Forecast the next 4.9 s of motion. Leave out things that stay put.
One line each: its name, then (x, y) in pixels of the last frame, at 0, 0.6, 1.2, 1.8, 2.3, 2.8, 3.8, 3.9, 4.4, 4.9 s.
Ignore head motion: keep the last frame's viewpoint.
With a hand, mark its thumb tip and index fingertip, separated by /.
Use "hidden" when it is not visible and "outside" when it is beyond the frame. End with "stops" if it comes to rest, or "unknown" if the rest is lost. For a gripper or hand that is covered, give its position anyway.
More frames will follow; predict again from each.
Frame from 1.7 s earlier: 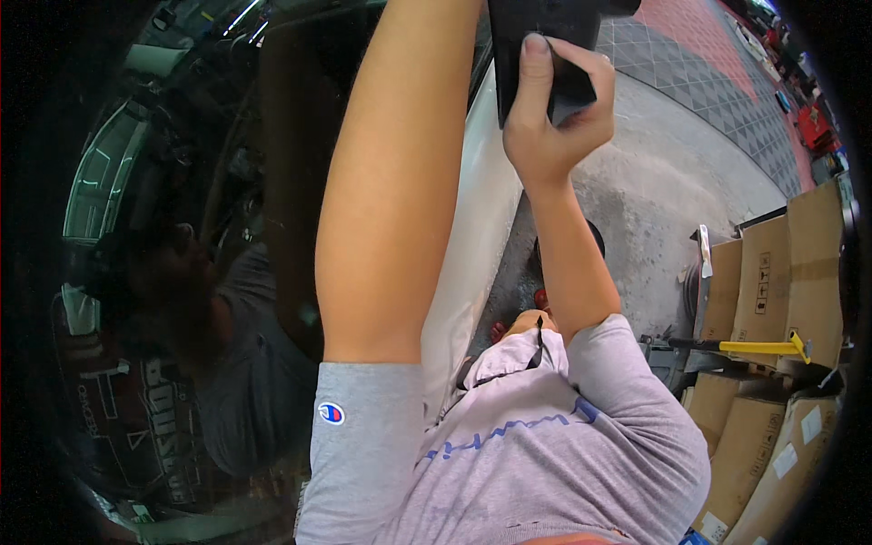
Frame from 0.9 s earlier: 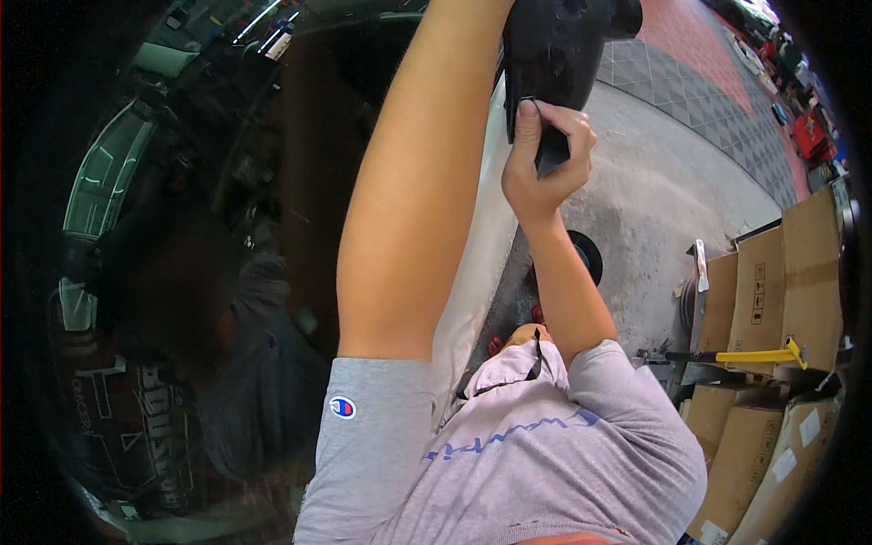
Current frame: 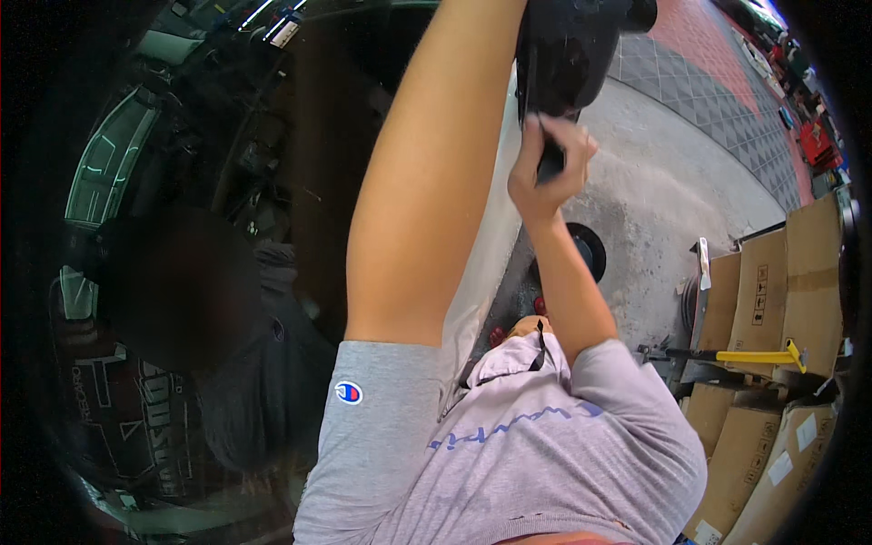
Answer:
dark gray sandpaper sheet: (550, 157) (541, 170) (545, 162) (567, 110) (633, 23) outside (637, 15) (634, 52) outside outside
right hand: (528, 109)/(537, 113) (518, 132)/(531, 137) (527, 124)/(537, 129) (538, 60)/(559, 68) outside/(609, 6) outside outside/(609, 5) (603, 8)/(613, 19) outside/(659, 1) outside

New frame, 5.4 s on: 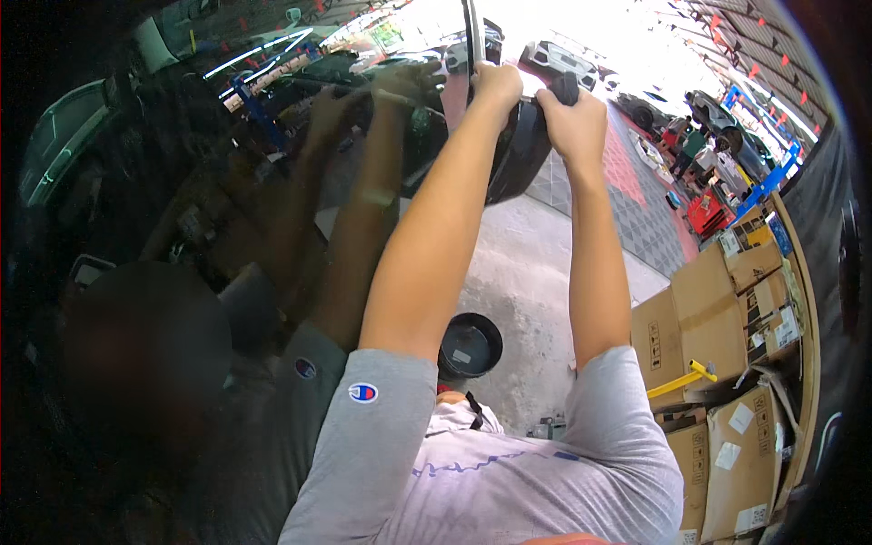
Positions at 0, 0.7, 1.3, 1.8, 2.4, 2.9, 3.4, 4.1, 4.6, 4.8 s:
dark gray sandpaper sheet: (563, 90) (554, 167) (588, 132) (595, 107) (551, 92) (550, 84) (539, 151) (545, 90) (550, 133) (535, 141)
left hand: (502, 62)/(479, 68) (513, 70)/(490, 72) (498, 77)/(491, 71) (500, 73)/(486, 65) (495, 73)/(486, 75) (496, 77)/(490, 81) (512, 68)/(484, 78) (490, 83)/(487, 75) (478, 80)/(479, 76) (475, 83)/(478, 79)
right hand: (538, 90)/(548, 100) (537, 146)/(539, 151) (571, 118)/(571, 132) (566, 102)/(570, 116) (526, 94)/(532, 104) (522, 90)/(529, 98) (515, 126)/(526, 129) (517, 90)/(525, 94) (523, 118)/(529, 125) (516, 127)/(524, 135)

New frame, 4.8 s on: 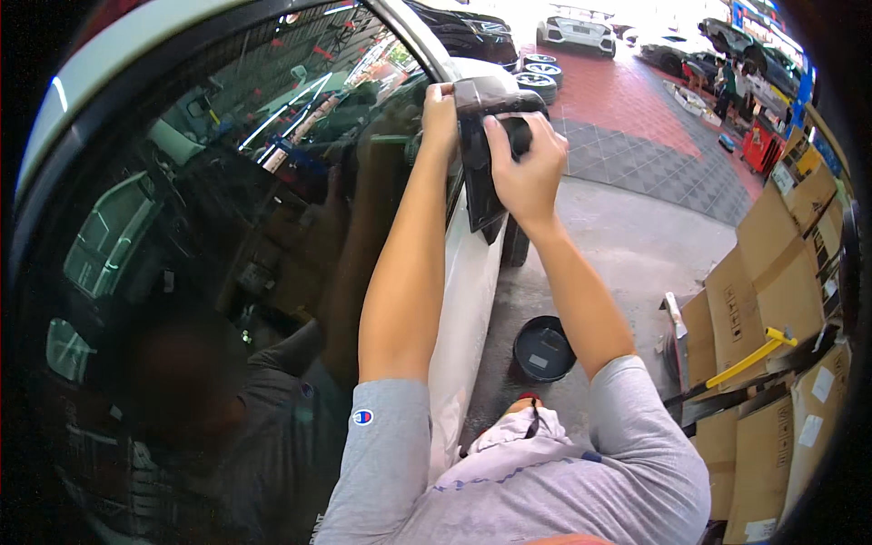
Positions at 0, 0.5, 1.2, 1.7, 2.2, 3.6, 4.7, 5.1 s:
dark gray sandpaper sheet: (518, 138) (538, 334) (574, 326) (565, 344) hidden (562, 322) (480, 234) (484, 242)
left hand: (458, 93)/(462, 87) (426, 94)/(438, 96) (344, 178)/(354, 159) (352, 210)/(328, 199) (329, 198)/(301, 195) (365, 234)/(360, 213) (380, 250)/(338, 231) (369, 243)/(327, 226)
right hand: (493, 130)/(506, 135) (529, 326)/(532, 325) (569, 327)/(567, 323) (561, 341)/(556, 346) (551, 390)/(555, 391) (559, 320)/(553, 318) (471, 245)/(476, 220) (475, 254)/(478, 225)

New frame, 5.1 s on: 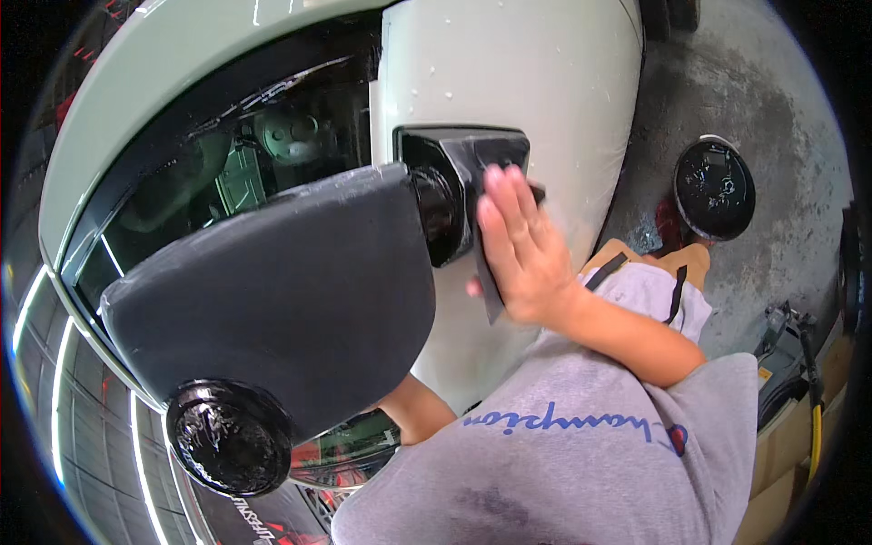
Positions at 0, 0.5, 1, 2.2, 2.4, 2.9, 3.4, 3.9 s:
dark gray sandpaper sheet: (490, 232) (489, 223) (489, 229) (702, 133) (770, 189) (805, 244) (820, 277) hidden
left hand: (310, 341)/(276, 336) (277, 377)/(245, 372) (256, 412)/(228, 404) (304, 459)/(292, 443) (339, 336)/(332, 312) (346, 256)/(347, 225) (311, 301)/(317, 262) (378, 344)/(402, 316)
right hand: (461, 278)/(475, 192) (486, 270)/(476, 171) (502, 271)/(469, 177) (730, 127)/(676, 112) (776, 195)/(761, 173) (751, 360)/(755, 364) (814, 291)/(816, 281) (805, 326)/(809, 324)

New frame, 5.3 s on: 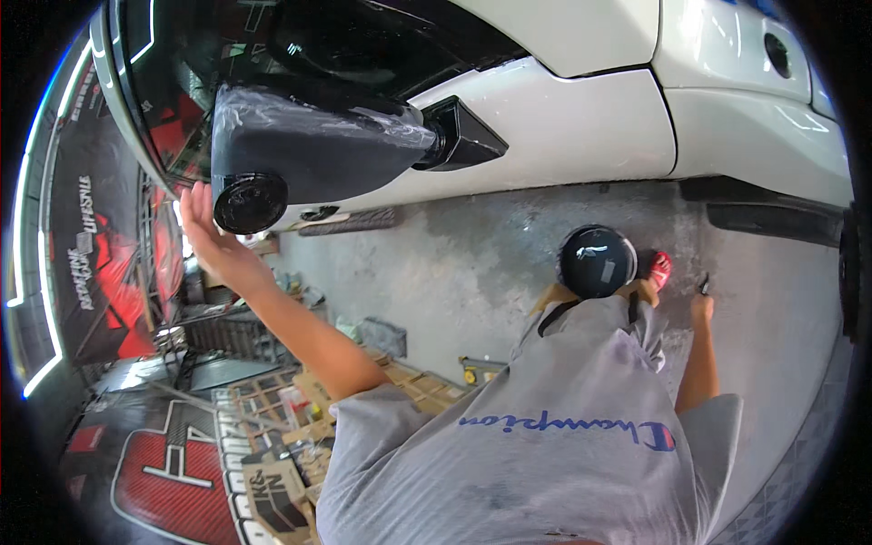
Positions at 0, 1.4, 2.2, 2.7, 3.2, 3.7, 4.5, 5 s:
dark gray sandpaper sheet: (706, 285) (694, 269) (370, 200) (340, 159) (354, 155) (356, 160) (344, 170) (369, 155)
left hand: (183, 225)/(183, 191) (167, 167)/(200, 148) (156, 218)/(164, 140) (155, 211)/(168, 146) (158, 212)/(161, 139) (161, 222)/(160, 147) (161, 217)/(159, 139) (165, 208)/(162, 132)
right hand: (696, 288)/(695, 297) (688, 267)/(694, 267) (363, 201)/(398, 163) (342, 183)/(398, 142) (345, 190)/(410, 146) (336, 185)/(415, 143) (343, 190)/(406, 147) (347, 175)/(423, 131)

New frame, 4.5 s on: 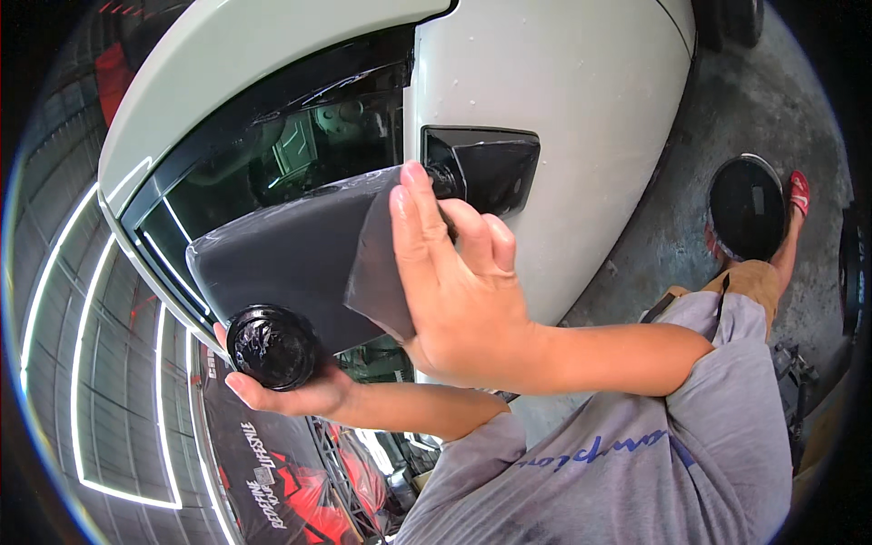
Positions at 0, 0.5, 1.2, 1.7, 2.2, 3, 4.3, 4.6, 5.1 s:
dark gray sandpaper sheet: (381, 266) (391, 231) (441, 272) (644, 266) (717, 113) (705, 119) (723, 144) (726, 155) (730, 151)
left hand: (226, 378)/(225, 323) (228, 370)/(222, 315) (287, 390)/(263, 333) (302, 382)/(263, 336) (296, 385)/(272, 335) (310, 357)/(283, 317) (311, 370)/(292, 314) (329, 364)/(285, 340) (334, 348)/(301, 344)
right hand: (409, 297)/(413, 192) (397, 275)/(409, 162) (473, 275)/(422, 206) (628, 266)/(598, 190) (713, 117)/(696, 107) (700, 132)/(692, 126) (718, 151)/(719, 160) stops

